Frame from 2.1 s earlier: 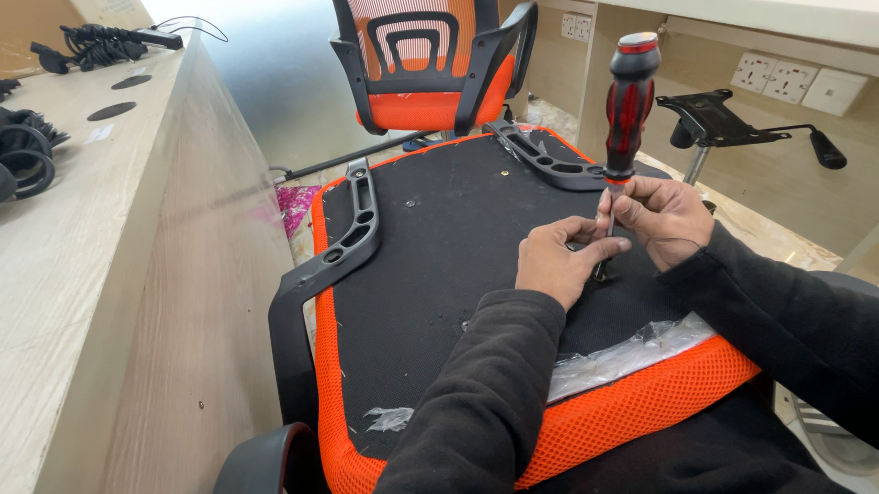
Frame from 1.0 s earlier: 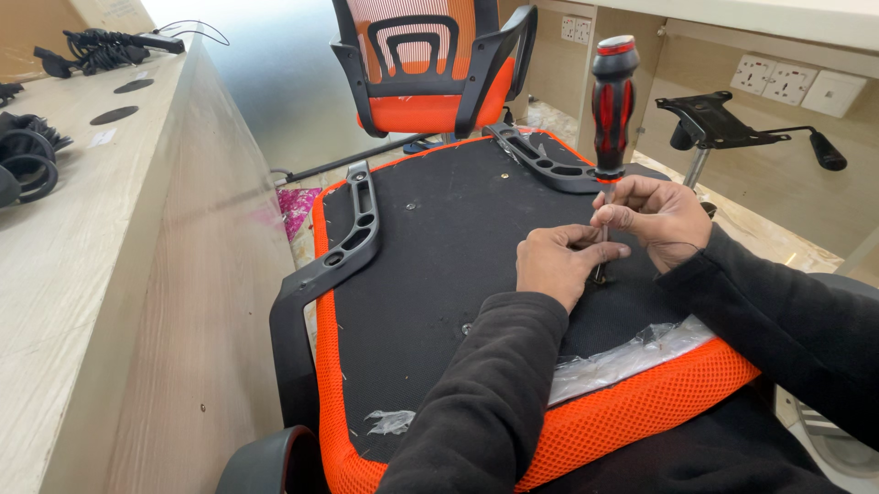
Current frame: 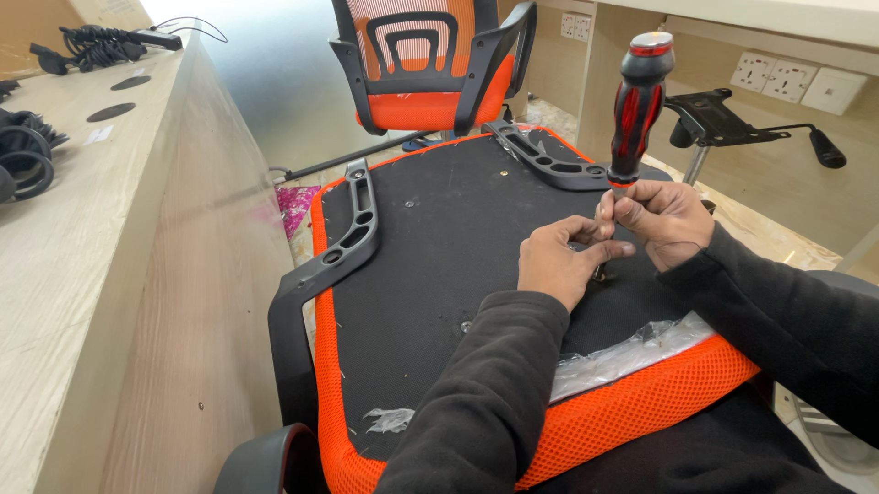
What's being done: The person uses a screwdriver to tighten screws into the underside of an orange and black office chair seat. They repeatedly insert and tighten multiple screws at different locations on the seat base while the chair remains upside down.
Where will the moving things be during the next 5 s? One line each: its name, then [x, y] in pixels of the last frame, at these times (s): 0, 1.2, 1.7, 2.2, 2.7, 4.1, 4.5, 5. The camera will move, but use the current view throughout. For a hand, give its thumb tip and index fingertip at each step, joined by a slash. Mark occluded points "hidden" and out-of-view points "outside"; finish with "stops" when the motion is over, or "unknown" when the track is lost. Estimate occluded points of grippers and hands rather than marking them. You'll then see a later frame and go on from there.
red and black screwdriver: [628, 151] [629, 145] [629, 143] [634, 142] [647, 136] [492, 312] stops
small silver screw: [599, 273] [599, 271] [597, 270] [594, 256] [590, 242] hidden hidden [565, 233]
left hand: [627, 252]/[607, 241] [616, 247]/[612, 234] [627, 249]/[613, 241] [629, 239]/[626, 243] [611, 250]/[606, 239] [566, 251]/[555, 197] [558, 227]/[561, 220] [549, 198]/[560, 195]
right hand: [622, 203]/[610, 205] [625, 193]/[601, 193] [655, 154]/[609, 164] [660, 149]/[615, 161] [677, 133]/[631, 144] [579, 251]/[559, 238] [573, 262]/[556, 260] [583, 235]/[575, 249]

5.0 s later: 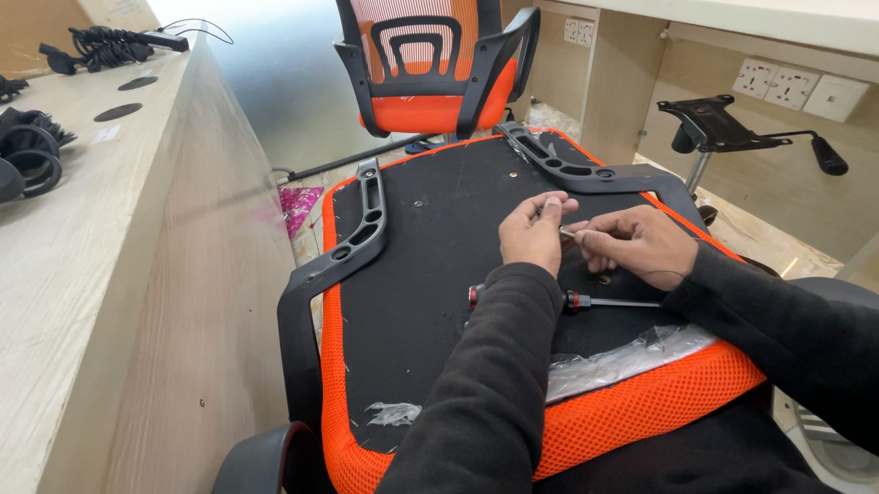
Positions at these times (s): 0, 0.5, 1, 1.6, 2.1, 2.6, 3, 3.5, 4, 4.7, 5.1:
small silver screw: [569, 233] [620, 224] [625, 220] [611, 263] [606, 271] stops
left hand: [553, 198]/[564, 196] [553, 210]/[565, 211] [593, 268]/[588, 262] [585, 253]/[577, 257] [583, 248]/[577, 252] [578, 240]/[571, 244] [574, 238]/[569, 242] stops
right hand: [587, 236]/[579, 250] [631, 235]/[651, 246] [623, 232]/[644, 227] [618, 270]/[604, 263] [607, 284]/[608, 274] [600, 285]/[608, 271] [602, 284]/[601, 273] [601, 298]/[607, 271] [598, 278]/[596, 271] [606, 276]/[601, 268] [608, 288]/[598, 266]

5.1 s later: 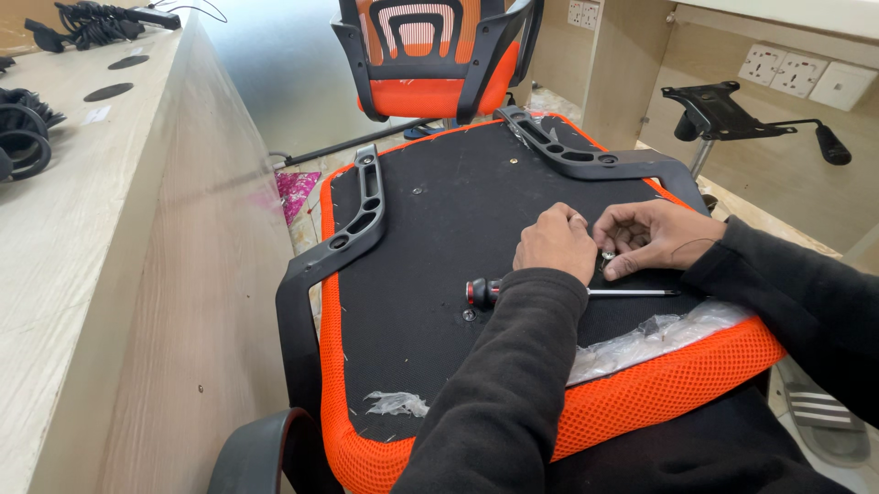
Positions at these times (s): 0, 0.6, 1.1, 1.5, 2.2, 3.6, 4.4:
red and black screwdriver: [494, 292] [494, 292] [494, 292] [494, 292] [494, 292] [494, 292] [573, 285]
left hand: [579, 218]/[578, 225] [580, 220]/[581, 228] [580, 220]/[580, 227] [580, 218]/[580, 225] [579, 216]/[577, 221] [578, 213]/[576, 215] [521, 170]/[535, 168]
right hand: [610, 274]/[600, 253] [615, 271]/[589, 242] [612, 274]/[601, 257] [610, 270]/[602, 256] [612, 267]/[598, 259] [606, 263]/[602, 260] [602, 299]/[574, 263]

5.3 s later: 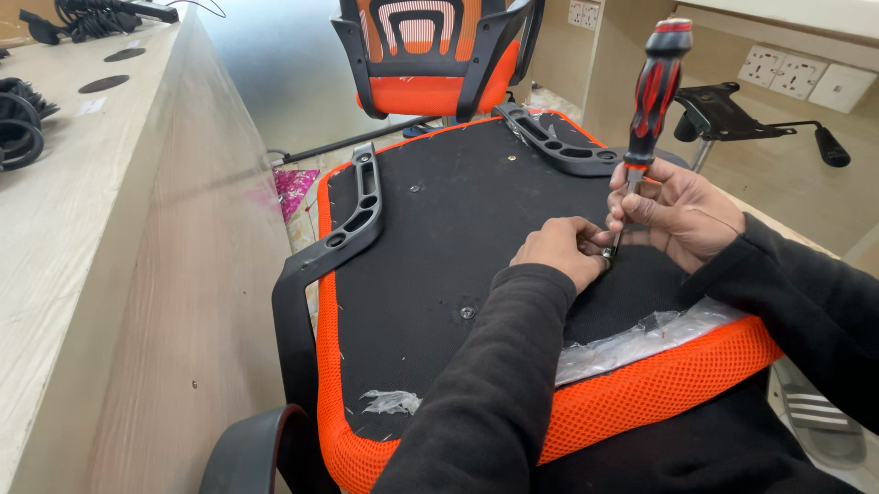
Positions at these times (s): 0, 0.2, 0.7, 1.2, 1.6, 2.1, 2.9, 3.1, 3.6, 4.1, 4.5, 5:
red and black screwdriver: [644, 137] [650, 134] [644, 138] [628, 140] [629, 139] [631, 138] [633, 144] [628, 140] [633, 141] [633, 142] [618, 144] [627, 143]
left hand: [603, 258]/[600, 240] [617, 265]/[605, 241] [620, 263]/[606, 249] [619, 246]/[608, 239] [621, 242]/[612, 232] [626, 246]/[611, 224] [620, 249]/[607, 225] [616, 245]/[609, 221] [622, 249]/[608, 230] [618, 245]/[610, 228] [616, 250]/[610, 227] [620, 252]/[607, 230]
right hand: [630, 199]/[616, 185] [634, 196]/[622, 186] [624, 197]/[615, 186] [613, 209]/[604, 207] [619, 203]/[606, 199] [624, 199]/[609, 197] [620, 202]/[611, 200] [622, 198]/[606, 201] [620, 201]/[612, 199] [620, 197]/[605, 199] [618, 199]/[602, 201] [621, 203]/[610, 198]

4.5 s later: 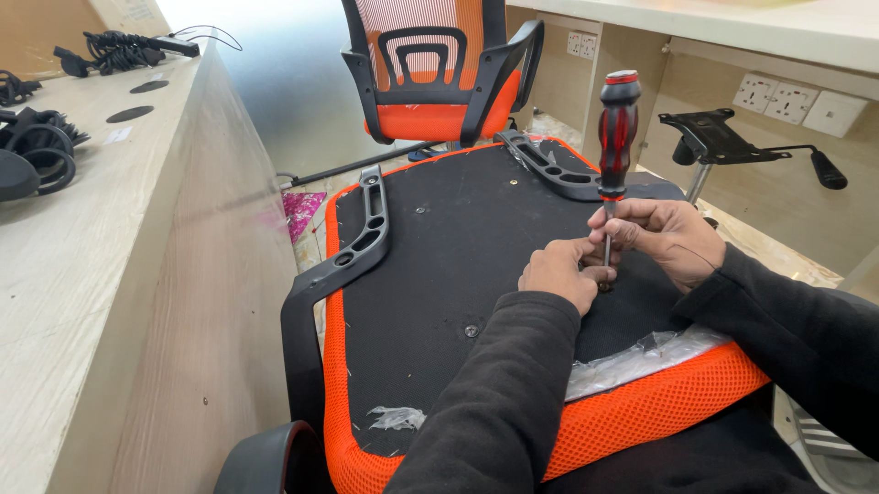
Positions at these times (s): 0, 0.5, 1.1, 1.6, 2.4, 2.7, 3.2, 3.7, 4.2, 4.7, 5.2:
red and black screwdriver: [614, 173] [623, 172] [615, 175] [635, 174] [625, 177] [628, 174] [626, 178] [622, 180] [632, 181] stops

